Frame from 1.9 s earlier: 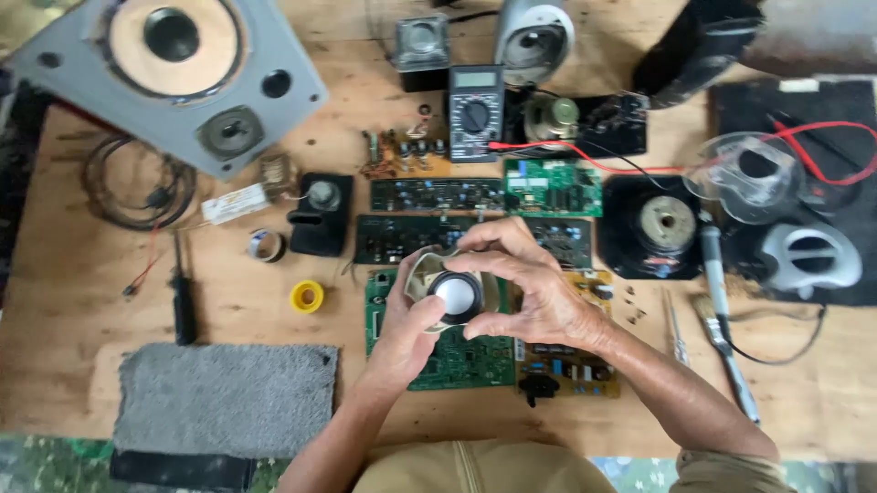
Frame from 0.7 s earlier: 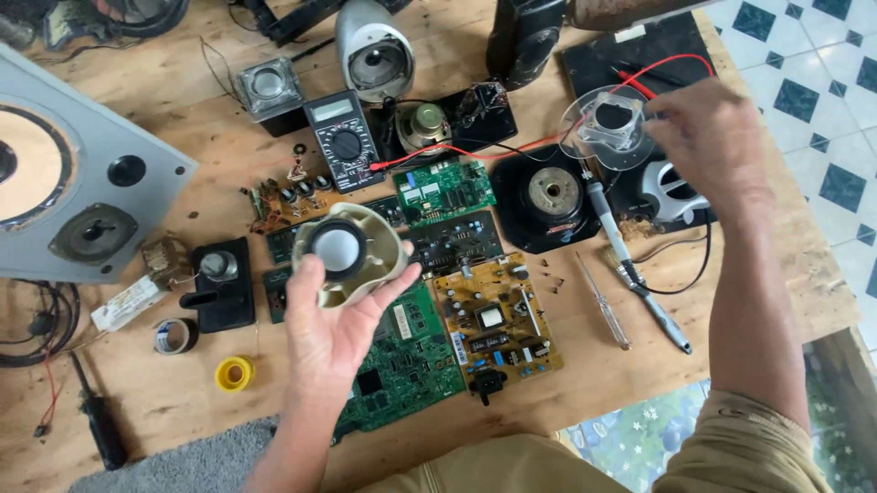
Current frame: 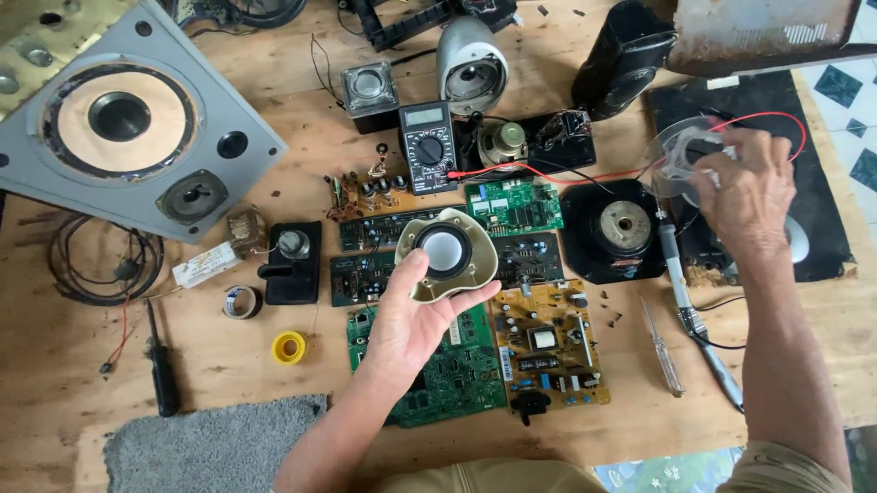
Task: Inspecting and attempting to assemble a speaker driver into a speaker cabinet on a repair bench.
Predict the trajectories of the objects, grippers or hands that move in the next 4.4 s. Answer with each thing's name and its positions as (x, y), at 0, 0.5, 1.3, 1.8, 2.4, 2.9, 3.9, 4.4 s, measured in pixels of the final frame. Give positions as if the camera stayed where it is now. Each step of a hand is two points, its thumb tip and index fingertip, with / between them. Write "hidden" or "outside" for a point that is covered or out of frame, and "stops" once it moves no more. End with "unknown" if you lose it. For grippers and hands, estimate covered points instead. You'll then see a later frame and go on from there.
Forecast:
small speaker driver in beige housing: (444, 252) (442, 255) (426, 262) (427, 260) (478, 272) (479, 273) (480, 289) (476, 290)
clear plastic flanged speaker cover: (696, 156) (719, 148) (491, 257) (479, 265) (472, 281) (489, 276) (474, 292) (470, 292)
left hand: (424, 257)/(436, 234) (421, 257)/(431, 235) (441, 267)/(441, 235) (428, 278)/(441, 240) (446, 272)/(445, 251) (418, 263)/(468, 242) (409, 279)/(455, 248) (406, 279)/(453, 252)
right hand: (695, 176)/(702, 167) (720, 169)/(737, 159) (513, 294)/(520, 259) (499, 305)/(522, 259) (492, 317)/(516, 268) (517, 316)/(549, 248) (480, 331)/(498, 281) (480, 332)/(491, 279)

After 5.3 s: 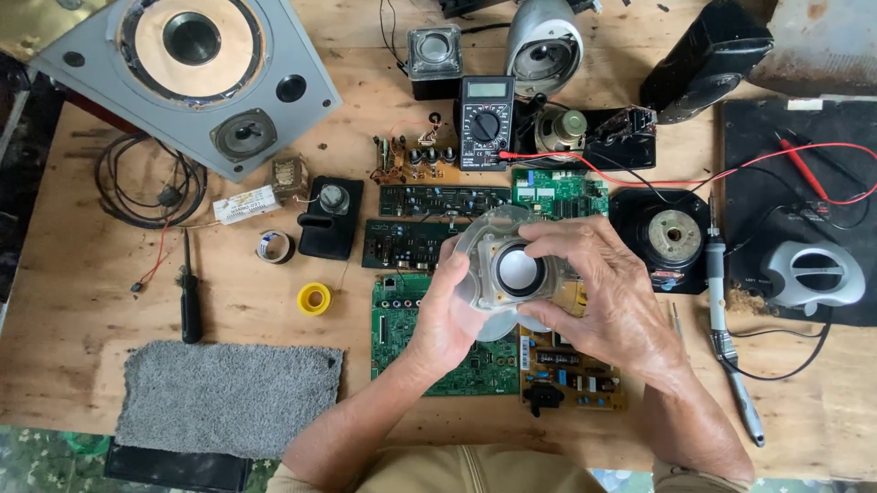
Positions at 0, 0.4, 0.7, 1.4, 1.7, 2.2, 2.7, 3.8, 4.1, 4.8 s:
small speaker driver in beige housing: (515, 268) (513, 266) (504, 264) (484, 271) (474, 268) (487, 271) (487, 266) (496, 268) (496, 272) (499, 280)
clear plastic flanged speaker cover: (511, 270) (509, 268) (501, 266) (488, 272) (478, 269) (489, 268) (490, 264) (497, 264) (497, 267) (498, 273)
left hand: (462, 258)/(486, 237) (463, 261)/(497, 226) (467, 257)/(485, 226) (468, 278)/(464, 238) (459, 279)/(448, 232) (475, 284)/(457, 229) (476, 267)/(463, 225) (484, 271)/(481, 232) (481, 279)/(475, 236) (484, 289)/(475, 238)
right hand: (514, 308)/(531, 249) (512, 303)/(530, 248) (502, 299)/(517, 243) (538, 288)/(519, 250) (544, 260)/(529, 205) (494, 258)/(489, 212) (501, 256)/(495, 211) (510, 257)/(505, 213) (509, 266)/(506, 211) (516, 279)/(507, 218)

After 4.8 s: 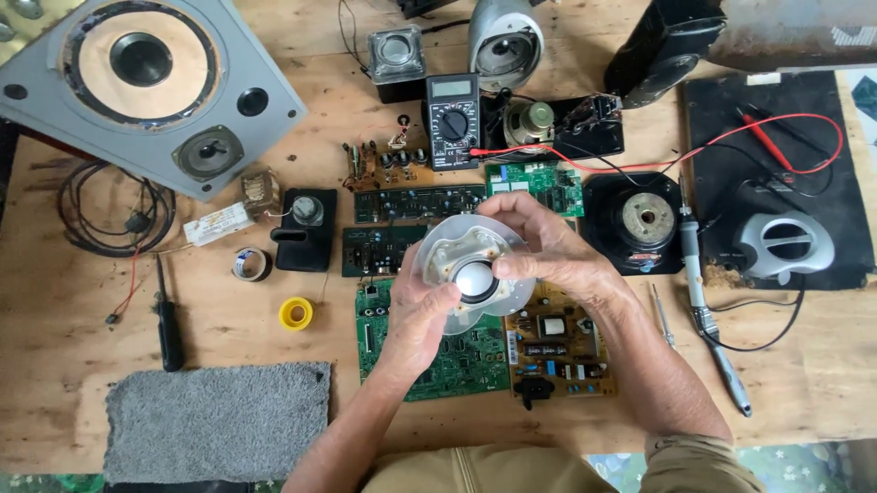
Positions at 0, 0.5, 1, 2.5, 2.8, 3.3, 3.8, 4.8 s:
small speaker driver in beige housing: (474, 278) (486, 284) (477, 273) (453, 271) (448, 272) (453, 269) (454, 267) (488, 298)
clear plastic flanged speaker cover: (473, 271) (489, 280) (481, 272) (456, 270) (452, 272) (457, 270) (459, 268) (484, 291)
left hand: (460, 289)/(448, 238) (468, 294)/(468, 243) (460, 281)/(454, 234) (433, 270)/(433, 239) (432, 284)/(442, 256) (436, 282)/(436, 251) (435, 281)/(435, 250) (472, 315)/(451, 259)
right hand: (489, 276)/(477, 215) (508, 274)/(500, 224) (688, 301)/(690, 287) (684, 310)/(686, 307) (691, 308)/(690, 301) (691, 304)/(689, 292) (713, 295)/(727, 280) (705, 298)/(700, 295)

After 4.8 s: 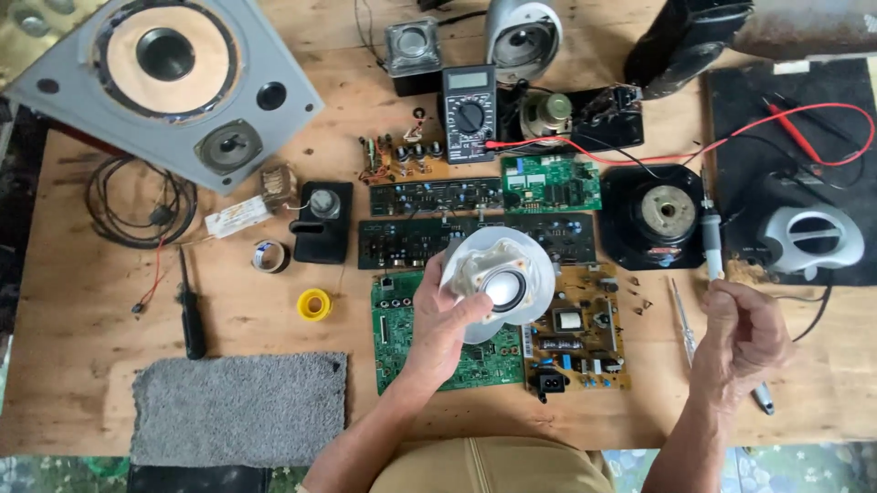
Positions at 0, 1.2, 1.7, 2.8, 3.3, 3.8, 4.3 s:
small speaker driver in beige housing: (502, 288) (460, 184) (460, 179) (522, 221) (523, 224) (531, 228) (537, 247)
clear plastic flanged speaker cover: (497, 281) (469, 185) (471, 178) (523, 222) (523, 221) (528, 225) (529, 244)
small screw: hidden hidden hidden hidden hidden (661, 260) (527, 226)
left hand: (486, 304)/(465, 249) (440, 197)/(452, 150) (436, 191)/(441, 142) (507, 221)/(499, 180) (514, 227)/(495, 188) (511, 245)/(500, 198) (535, 257)/(506, 215)
right hand: (725, 290)/(720, 287) (852, 313)/(822, 304) (773, 287)/(767, 278) (647, 279)/(654, 280) (633, 284)/(639, 279) (666, 259)/(668, 261) (539, 215)/(541, 232)

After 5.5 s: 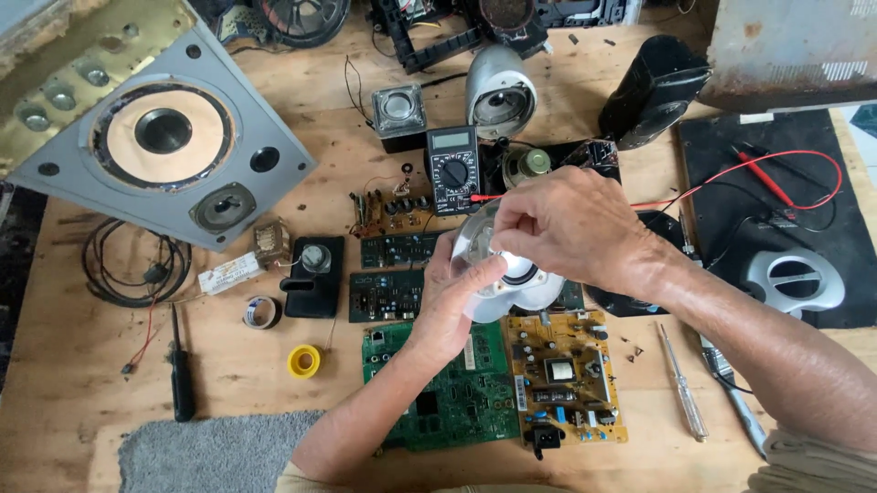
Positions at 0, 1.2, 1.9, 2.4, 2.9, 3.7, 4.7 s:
small speaker driver in beige housing: (513, 266) (503, 249) (507, 256) (509, 256) (490, 243) (476, 234) (495, 247)
clear plastic flanged speaker cover: (507, 263) (497, 253) (504, 262) (508, 261) (494, 244) (481, 237) (499, 250)
clear-handled tester screwdriver: (682, 382) (682, 382) (682, 382) (682, 382) (682, 382) (724, 379) (648, 237)
left hand: (509, 264)/(485, 232) (491, 247)/(470, 232) (492, 250)/(485, 236) (500, 249)/(488, 238) (474, 247)/(476, 224) (458, 239)/(459, 216) (479, 251)/(476, 230)
right hand: (497, 230)/(518, 244) (476, 225)/(483, 226) (480, 233)/(491, 233) (514, 217)/(502, 210) (661, 372)/(686, 354) (722, 388)/(729, 368) (650, 272)/(654, 232)

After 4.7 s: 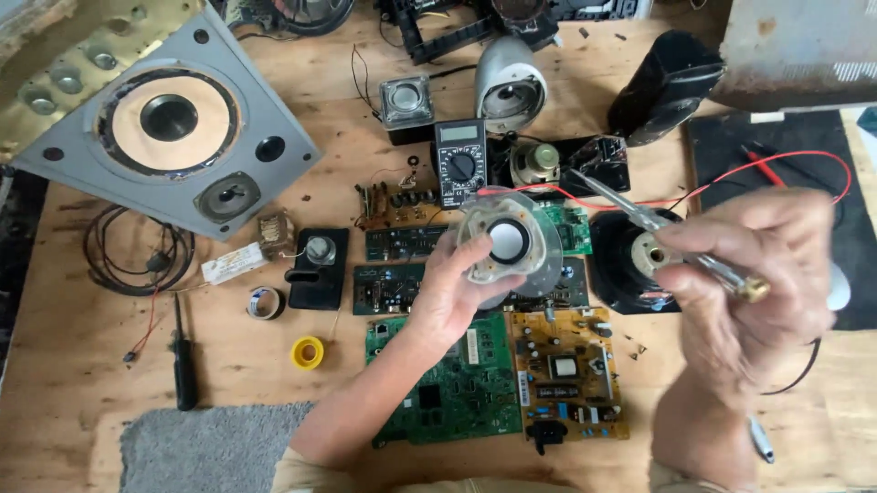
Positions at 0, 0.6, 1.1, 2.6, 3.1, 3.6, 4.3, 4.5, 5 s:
small speaker driver in beige housing: (504, 241) (513, 281) (507, 291) (504, 289) (490, 283) (473, 274) stops
clear plastic flanged speaker cover: (508, 244) (509, 280) (502, 289) (498, 287) (486, 278) (465, 269) (460, 262) stops
clear-handled tester screwdriver: (667, 233) (610, 244) (593, 255) (573, 256) (561, 270) (537, 290) (525, 294) stops
small screw: hidden (491, 265) (487, 282) (484, 278) (471, 279) (455, 275) (461, 270) stops
left hand: (489, 244)/(485, 223) (496, 295)/(480, 249) (490, 305)/(474, 263) (486, 301)/(471, 263) (472, 297)/(454, 253) (460, 288)/(430, 249) (461, 287)/(425, 247) (469, 288)/(430, 247) (472, 287)/(432, 243)
right hand: (667, 268)/(671, 228) (641, 247)/(642, 233) (611, 256)/(612, 243) (585, 261)/(592, 246) (572, 282)/(619, 252) (560, 304)/(570, 287) (548, 307)/(562, 290) (554, 306)/(552, 283) (561, 297)/(570, 287)

